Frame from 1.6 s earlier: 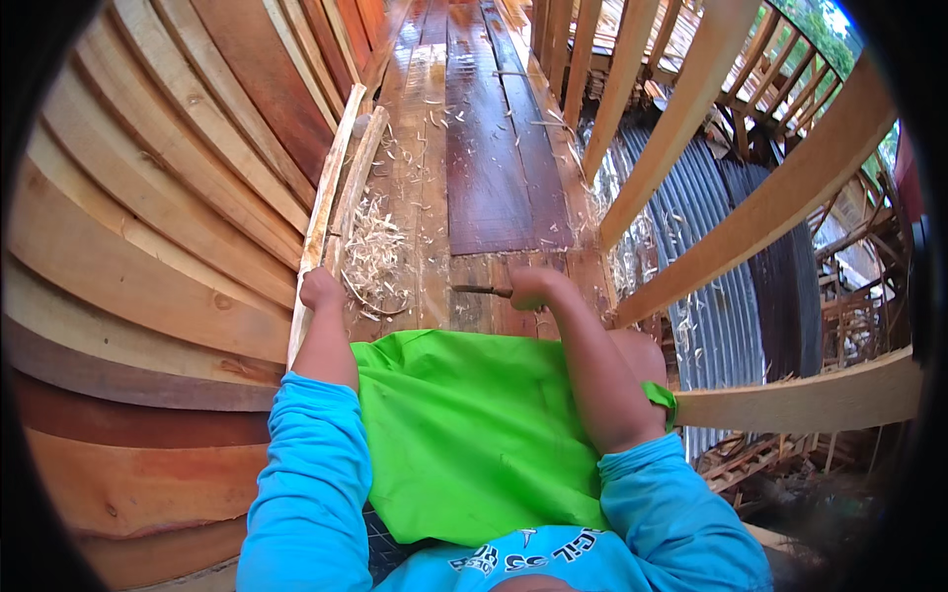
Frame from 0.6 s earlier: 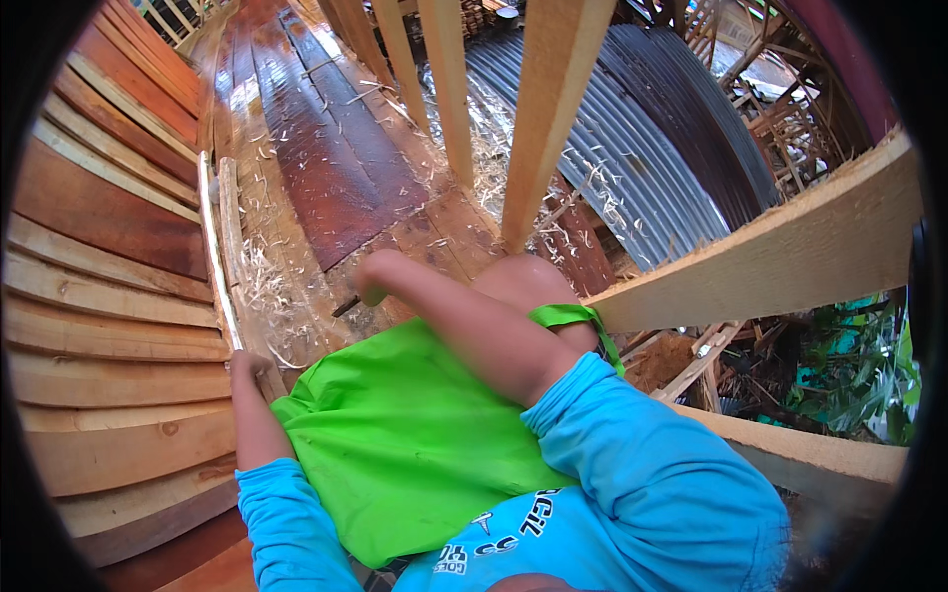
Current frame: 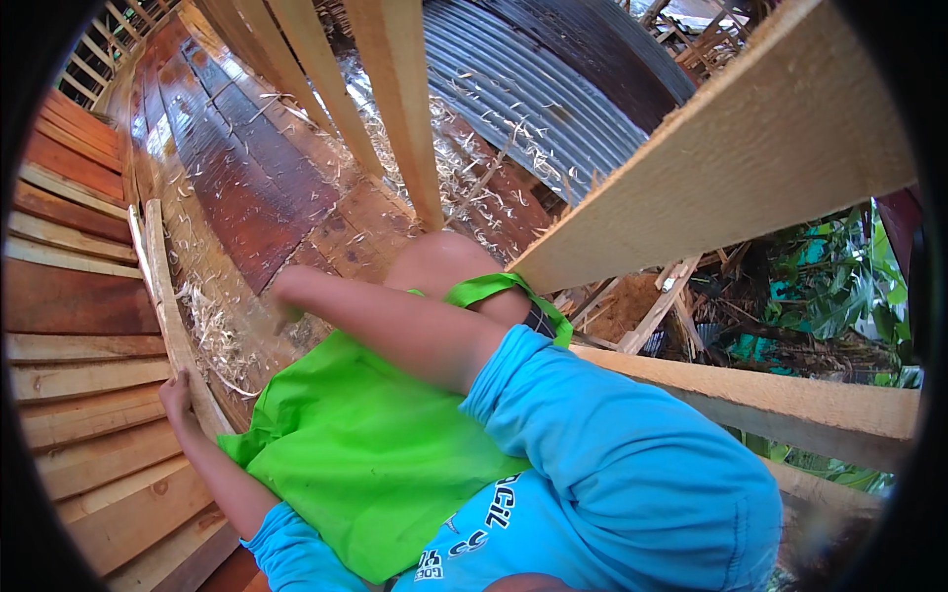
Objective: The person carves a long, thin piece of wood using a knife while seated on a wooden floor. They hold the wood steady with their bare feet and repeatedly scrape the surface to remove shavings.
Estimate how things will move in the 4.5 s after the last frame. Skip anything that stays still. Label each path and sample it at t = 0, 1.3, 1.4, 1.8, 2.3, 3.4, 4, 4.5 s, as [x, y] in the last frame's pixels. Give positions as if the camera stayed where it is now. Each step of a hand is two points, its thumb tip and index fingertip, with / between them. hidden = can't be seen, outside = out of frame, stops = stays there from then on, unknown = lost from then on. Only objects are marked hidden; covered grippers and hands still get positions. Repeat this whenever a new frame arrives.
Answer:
long wooden stick with a dark notch: [172, 326] [156, 295] [170, 290] [233, 264] [232, 256] [231, 247] [209, 285] [223, 288]
knife with a dark handle: [281, 323] [213, 265] [213, 246] [232, 227] [239, 219] [244, 218] [196, 219] [206, 272]
left hand: [182, 365]/[189, 375] [147, 351]/[159, 340] [156, 345]/[168, 335] [214, 308]/[226, 297] [286, 470]/[278, 436] [213, 353]/[253, 325] [186, 377]/[213, 359] [192, 380]/[215, 357]
right hand: [292, 314]/[293, 307] [237, 295]/[248, 294] [234, 278]/[245, 278] [215, 286]/[232, 283] [212, 283]/[224, 275] [215, 275]/[227, 271] [233, 250]/[236, 250] [230, 279]/[237, 266]

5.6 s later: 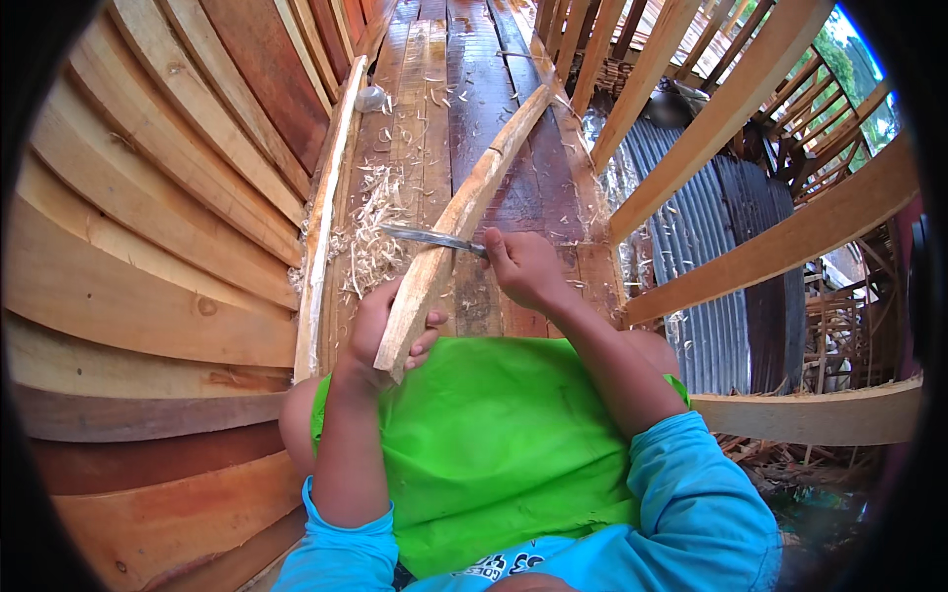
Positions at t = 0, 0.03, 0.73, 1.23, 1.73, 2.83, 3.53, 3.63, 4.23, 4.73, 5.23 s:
knife with a dark handle: [447, 241] [451, 243] [449, 252] [452, 224] [465, 228] [444, 251] [445, 229] [454, 232] [453, 215] [446, 237] [433, 240]
left hand: [404, 277]/[437, 278] [406, 279]/[439, 281] [417, 294]/[456, 304] [419, 287]/[453, 300] [425, 290]/[460, 300] [409, 291]/[450, 299] [411, 292]/[452, 298] [409, 290]/[449, 296] [406, 287]/[454, 295] [408, 290]/[441, 301] [409, 290]/[446, 302]
right hand: [488, 231]/[495, 263] [489, 229]/[498, 264] [502, 225]/[510, 256] [497, 226]/[504, 251] [500, 225]/[508, 245] [474, 250]/[495, 258] [482, 240]/[503, 250] [486, 234]/[505, 244] [479, 233]/[490, 242] [482, 233]/[492, 242] [474, 244]/[491, 256]

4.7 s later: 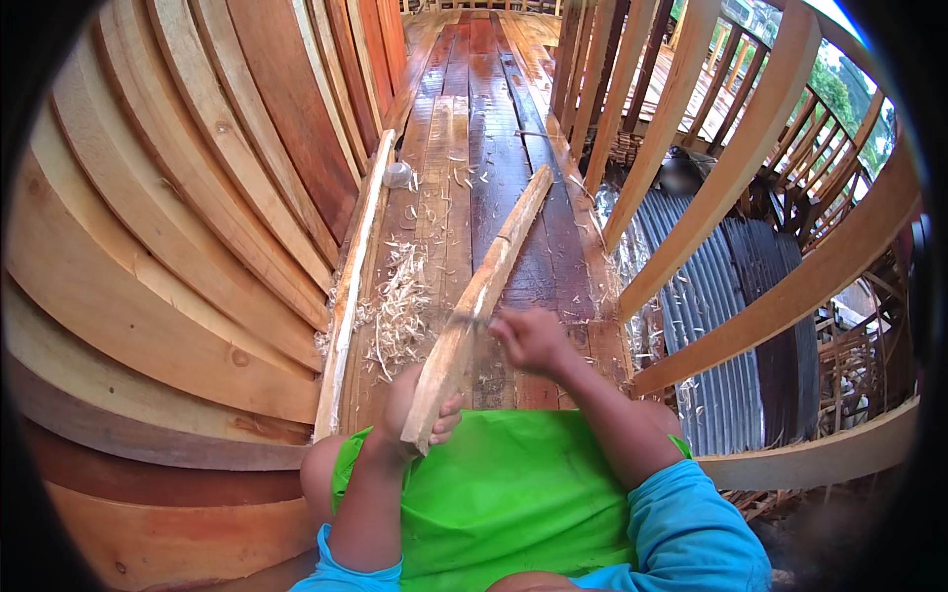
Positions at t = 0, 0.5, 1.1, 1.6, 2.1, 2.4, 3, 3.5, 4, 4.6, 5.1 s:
knife with a dark handle: [468, 317] [457, 320] [447, 332] [448, 329] [468, 311] [461, 325] [462, 323] [448, 323] [489, 285] [466, 306] [466, 297]
right hand: [501, 315]/[510, 323] [494, 325]/[508, 336] [489, 330]/[505, 338] [489, 333]/[505, 336] [492, 325]/[513, 332] [489, 326]/[506, 332] [496, 315]/[515, 324] [489, 316]/[507, 326] [509, 300]/[522, 315] [505, 304]/[514, 316] [501, 302]/[512, 316]

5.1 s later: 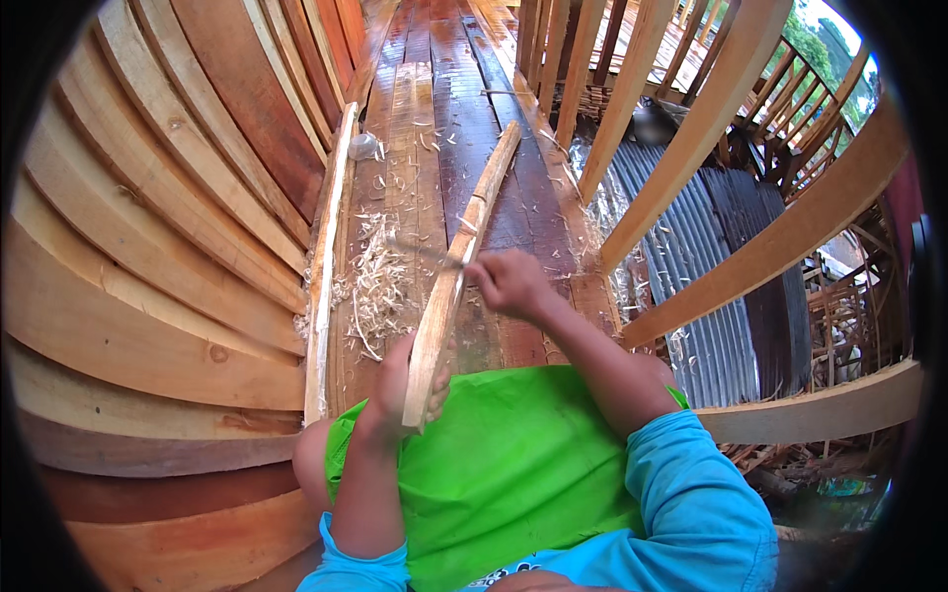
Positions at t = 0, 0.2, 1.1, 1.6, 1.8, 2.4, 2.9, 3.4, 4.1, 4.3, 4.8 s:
long wooden stick with a dark notch: [453, 266] [455, 267] [454, 264] [465, 261] [461, 264] [459, 261] [456, 264] [486, 273] [489, 270] [480, 271] [493, 270]
knife with a dark handle: [443, 259] [473, 221] [451, 258] [488, 222] [474, 249] [464, 237] [451, 247] [469, 249] [494, 247] [465, 267] [494, 249]
left hand: [420, 332]/[459, 345] [416, 335]/[456, 348] [417, 332]/[457, 346] [422, 328]/[459, 345] [421, 329]/[460, 343] [415, 329]/[457, 343] [407, 332]/[453, 348] [424, 331]/[470, 355] [429, 329]/[469, 348] [430, 333]/[468, 348] [442, 336]/[474, 351]
right hand: [480, 260]/[493, 275] [494, 247]/[508, 266] [477, 268]/[495, 280] [500, 247]/[517, 265] [489, 259]/[504, 272] [482, 254]/[497, 267] [484, 259]/[504, 274] [504, 261]/[522, 279] [525, 238]/[532, 263] [519, 248]/[526, 275] [510, 258]/[554, 281]

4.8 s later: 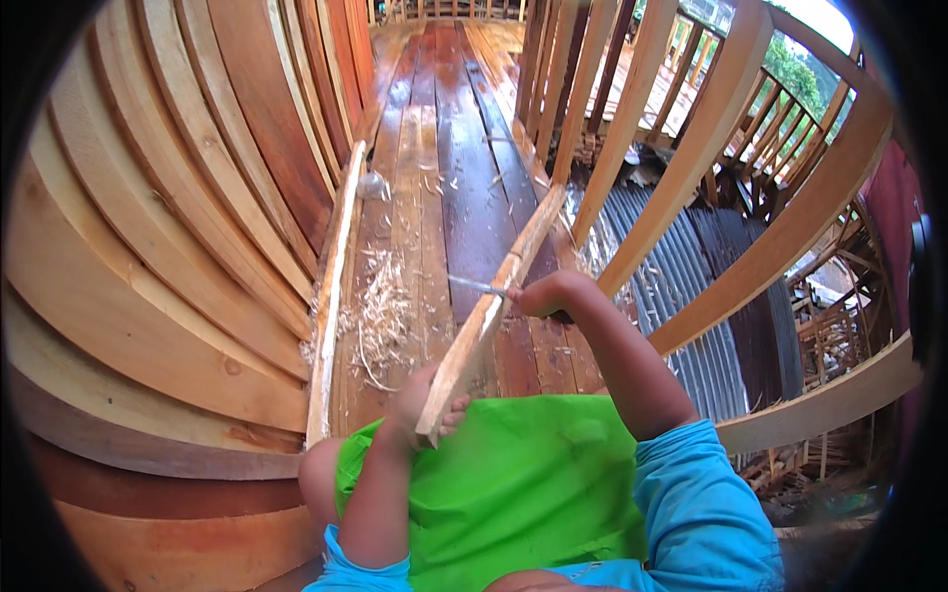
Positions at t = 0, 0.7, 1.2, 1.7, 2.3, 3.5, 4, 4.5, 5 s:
knife with a dark handle: [490, 289] [482, 256] [487, 297] [498, 290] [499, 287] [499, 278] [504, 273] [508, 263] [501, 274]
right hand: [504, 296]/[544, 317] [510, 275]/[523, 288] [520, 293]/[526, 321] [527, 282]/[531, 309] [531, 284]/[534, 304] [521, 280]/[532, 305] [513, 281]/[537, 312] stops

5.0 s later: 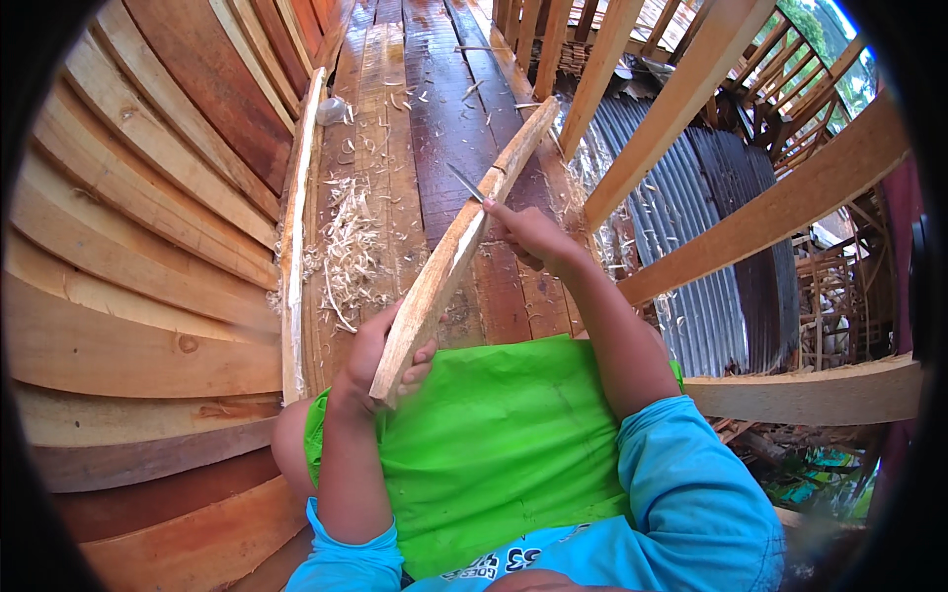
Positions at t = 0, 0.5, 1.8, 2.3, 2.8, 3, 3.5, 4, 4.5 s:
knife with a dark handle: [476, 192] [492, 192] [569, 160] [553, 201] [583, 157] [548, 162] [540, 165] [446, 223] [427, 251]
left hand: [403, 300]/[445, 319] [402, 297]/[445, 317] [404, 298]/[442, 316] [407, 298]/[439, 312] [407, 297]/[440, 316] [402, 300]/[433, 322] [384, 305]/[419, 325] [395, 296]/[434, 308] [396, 301]/[439, 306]
right hand: [490, 202]/[522, 238] [503, 195]/[532, 231] [577, 154]/[587, 196] [566, 205]/[599, 229] [591, 168]/[580, 192] [562, 195]/[557, 204] [554, 190]/[550, 207] [474, 242]/[483, 249] [472, 230]/[485, 258]

